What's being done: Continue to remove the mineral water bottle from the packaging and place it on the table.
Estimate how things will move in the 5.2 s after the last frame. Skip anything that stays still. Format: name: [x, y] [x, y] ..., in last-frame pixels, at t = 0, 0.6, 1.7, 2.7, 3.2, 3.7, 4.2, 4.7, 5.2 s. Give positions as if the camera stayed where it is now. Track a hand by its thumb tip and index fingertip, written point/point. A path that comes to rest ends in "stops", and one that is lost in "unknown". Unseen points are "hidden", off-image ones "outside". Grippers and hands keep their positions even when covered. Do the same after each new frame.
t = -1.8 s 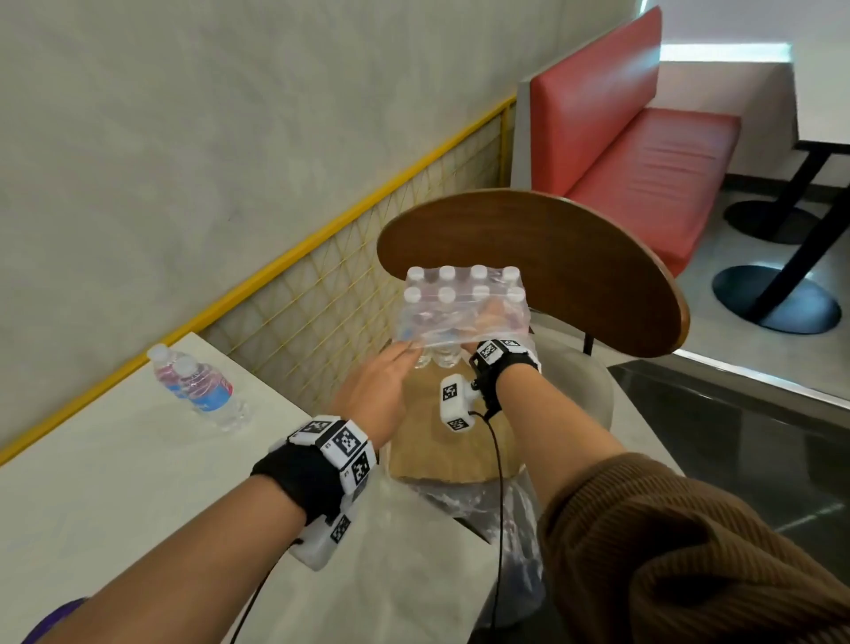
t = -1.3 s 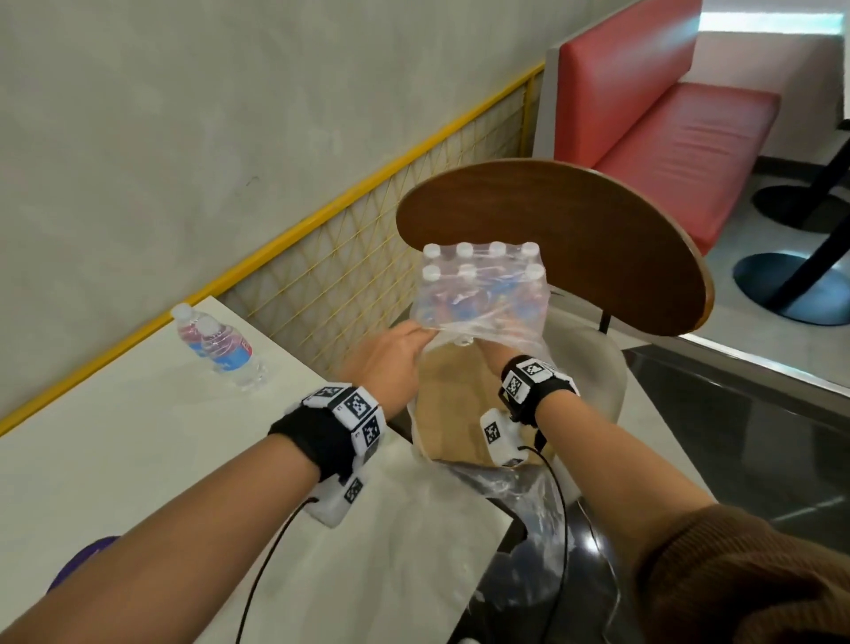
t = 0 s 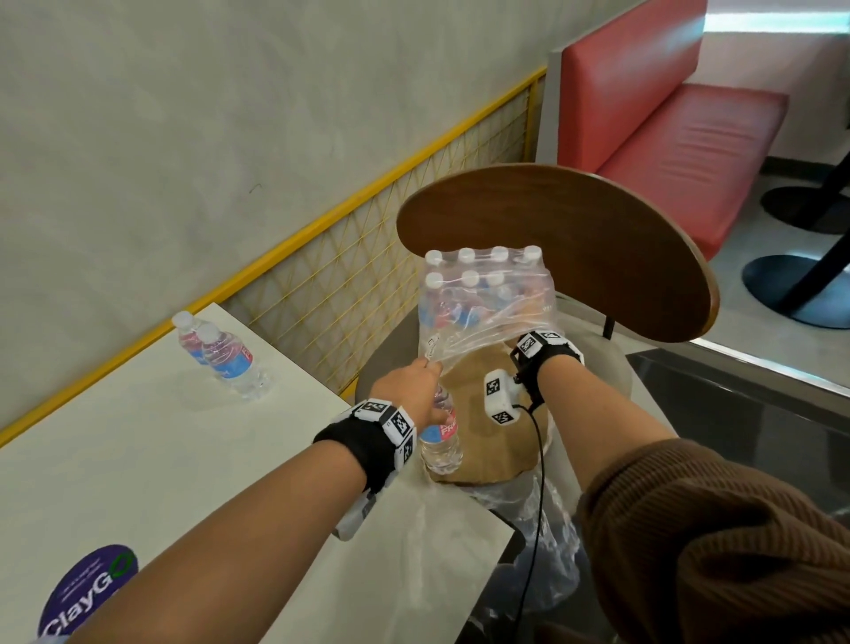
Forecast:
small water bottle: [441, 432] [431, 432] [184, 607] hidden hidden hidden hidden hidden hidden
small water bottle: [502, 311] hidden outside hidden hidden hidden hidden hidden hidden
left hand: [451, 414]/[437, 372] [431, 418]/[428, 390] [156, 606]/[191, 543] [436, 366]/[462, 347] [420, 333]/[467, 311] [421, 342]/[468, 319] [429, 352]/[474, 325] [414, 362]/[459, 333] [456, 370]/[461, 345]
right hand: [515, 381]/[511, 346] [459, 398]/[470, 375] outside [469, 378]/[478, 364] unknown

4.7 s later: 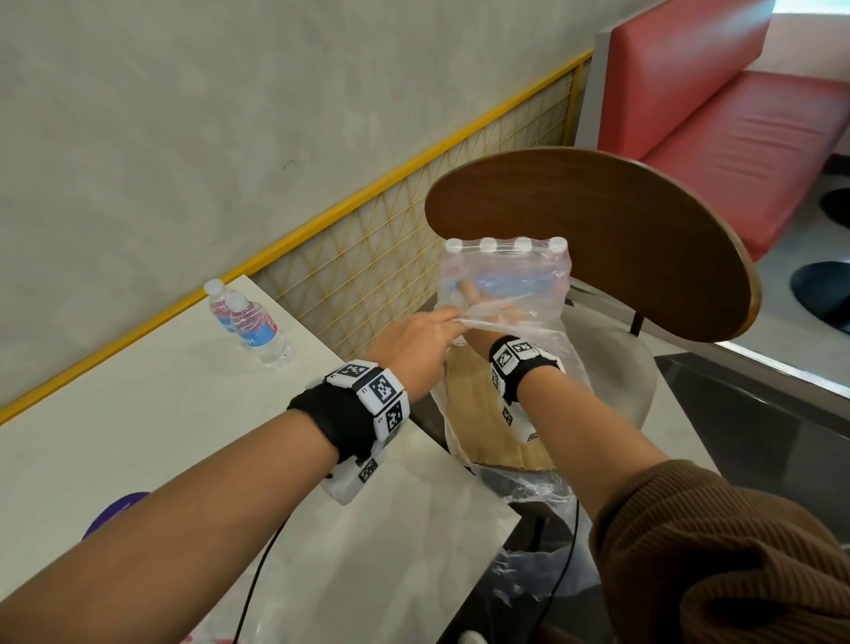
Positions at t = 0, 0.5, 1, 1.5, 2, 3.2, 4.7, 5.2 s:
clear plastic packaging with cardboard base: [505, 356] [508, 358] [510, 358] [510, 361] [510, 376] [510, 376] [500, 392] [488, 417]
small water bottle: hidden hidden hidden [462, 380] [435, 419] [279, 491] hidden hidden
small water bottle: hidden hidden hidden hidden [482, 422] [341, 537] [246, 619] [246, 619]
small water bottle: [522, 274] [522, 274] [522, 274] [522, 274] [522, 274] [522, 274] [522, 274] [508, 298]
left hand: [432, 341]/[480, 316] [474, 353]/[481, 328] [468, 382]/[470, 338] [468, 379]/[467, 357] [423, 404]/[404, 391] [270, 485]/[279, 445] [452, 311]/[469, 321] [447, 331]/[458, 352]
right hand: [476, 378]/[476, 371] [463, 359]/[465, 355] [465, 360]/[469, 330] [469, 352]/[504, 332] [472, 396]/[470, 375] [308, 499]/[321, 496] [477, 374]/[488, 343] unknown

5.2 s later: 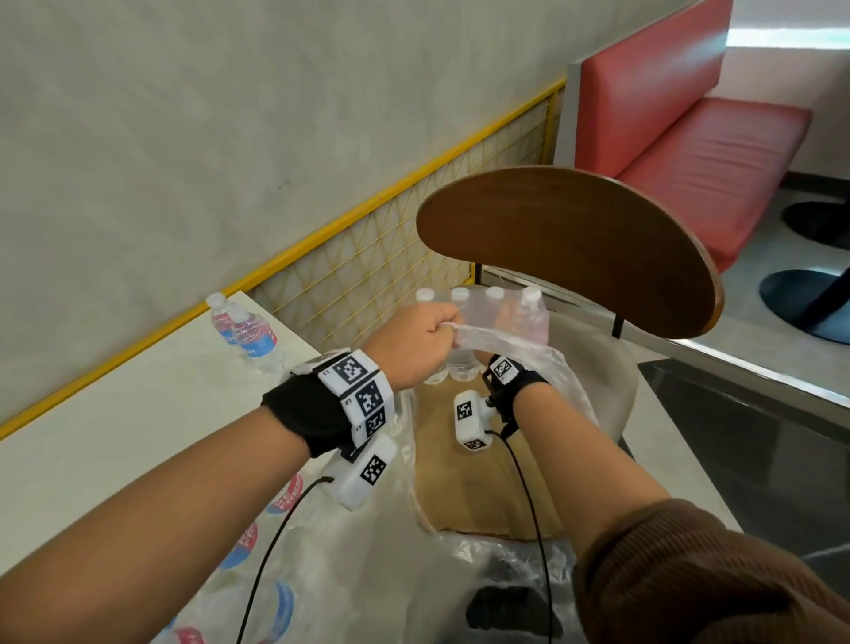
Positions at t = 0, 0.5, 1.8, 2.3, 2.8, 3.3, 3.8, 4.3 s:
small water bottle: [494, 311] [485, 325] [425, 398] [428, 443] [409, 401] [374, 379] [353, 412] [338, 435]
small water bottle: [461, 339] [461, 339] [461, 339] [439, 378] [409, 433] [365, 511] [254, 612] [277, 576]
left hand: [445, 328]/[455, 347] [414, 314]/[441, 322] [441, 415]/[445, 368] [452, 467]/[470, 417] [428, 421]/[427, 375] [389, 399]/[391, 381] [366, 429]/[361, 418] [363, 445]/[370, 406]

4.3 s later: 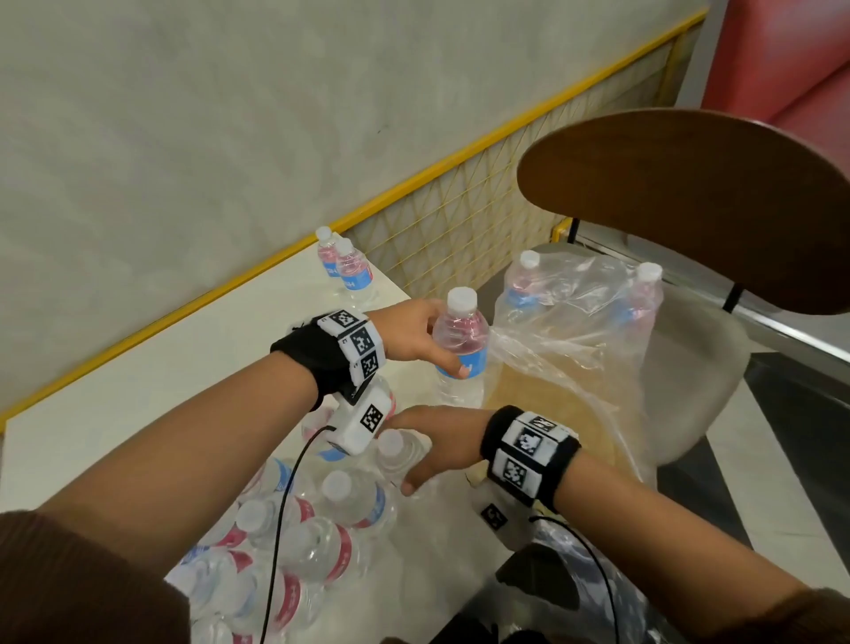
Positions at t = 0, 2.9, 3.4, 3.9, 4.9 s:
small water bottle: [637, 307] hidden [543, 362] [527, 374] [521, 346]
left hand: [468, 369]/[476, 335] [523, 334]/[550, 345] [529, 387]/[542, 343] [521, 367]/[527, 350] [523, 350]/[514, 329]

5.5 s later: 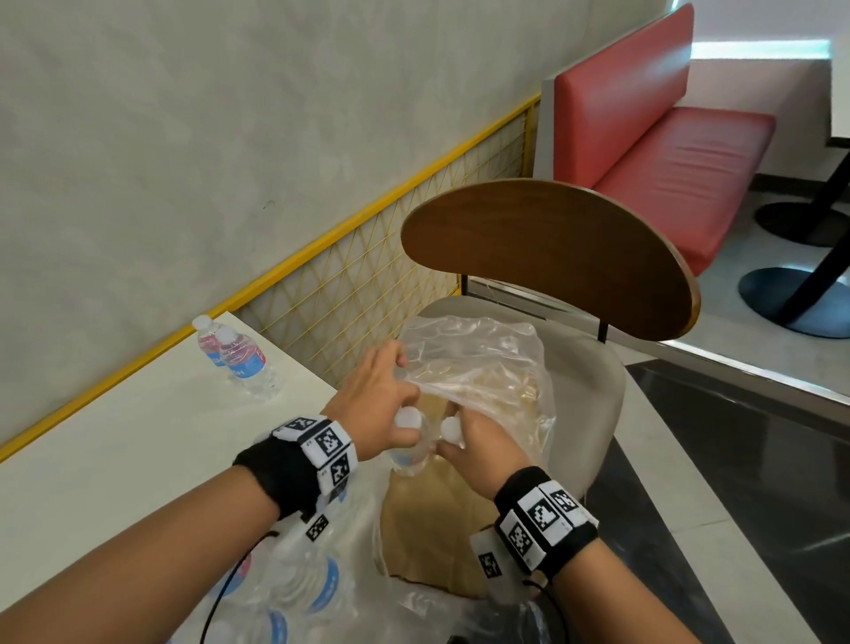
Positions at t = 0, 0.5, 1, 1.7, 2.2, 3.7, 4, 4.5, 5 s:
clear plastic packaging with cardboard base: [467, 432] [470, 446] [470, 446] [473, 446] [515, 368] [500, 361] stops
small water bottle: [409, 442] [416, 460] [418, 509] [399, 521] [366, 499] [342, 463] [294, 428] [222, 400] [239, 473]
small water bottle: [452, 433] [453, 446] [455, 476] [443, 465] [409, 449] [393, 441] [370, 427] [366, 423] [370, 420]
left hand: [424, 432]/[409, 413] [422, 427]/[421, 412] [461, 463]/[447, 413] [443, 433]/[415, 419] [405, 415]/[375, 411] [331, 434]/[330, 424] [270, 404]/[265, 391] [181, 383]/[176, 374] [230, 469]/[226, 447]
right hand: [429, 443]/[442, 418] [444, 443]/[437, 420] [465, 454]/[443, 417] [519, 481]/[544, 494] [546, 414]/[550, 431] [382, 452]/[375, 426] [356, 438]/[351, 405] [368, 430]/[372, 395] [424, 478]/[441, 445]

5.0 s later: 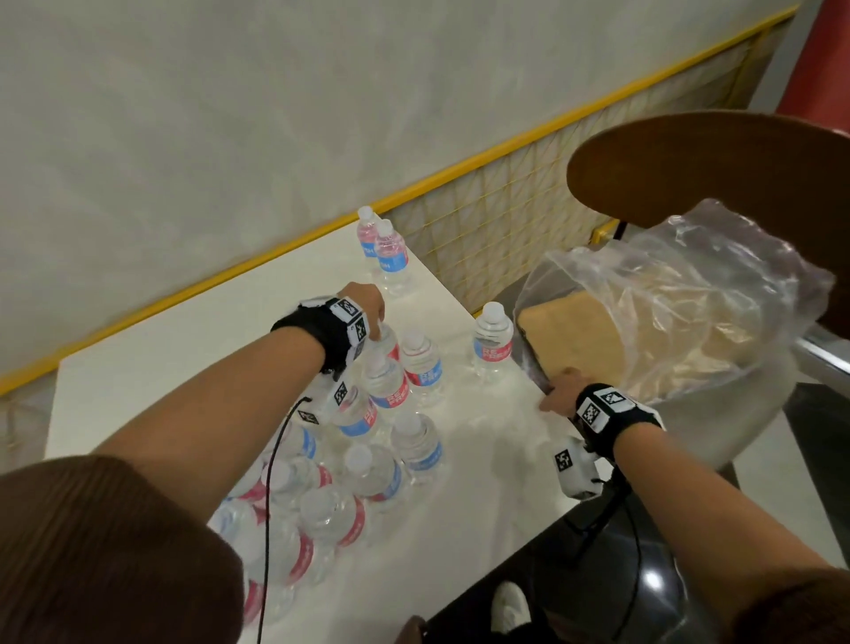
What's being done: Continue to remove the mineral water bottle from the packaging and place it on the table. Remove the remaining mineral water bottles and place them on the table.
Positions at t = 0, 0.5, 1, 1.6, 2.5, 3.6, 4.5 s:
clear plastic packaging with cardboard base: [671, 312] [671, 312] [671, 312] [666, 313] [673, 310] [642, 290] [642, 290]
small water bottle: [493, 340] [515, 348] [481, 373] [455, 369] [416, 294] [418, 289] [423, 283]
left hand: [381, 338]/[378, 320] [411, 339]/[405, 305] [496, 366]/[504, 316] [458, 341]/[440, 336] [402, 267]/[388, 267] [383, 325]/[387, 312] [376, 258]/[374, 240]
right hand: [533, 407]/[555, 384] [530, 344]/[534, 329] [485, 356]/[493, 329] [602, 391]/[605, 385] [537, 356]/[545, 344] [417, 303]/[409, 263] [417, 266]/[407, 238]

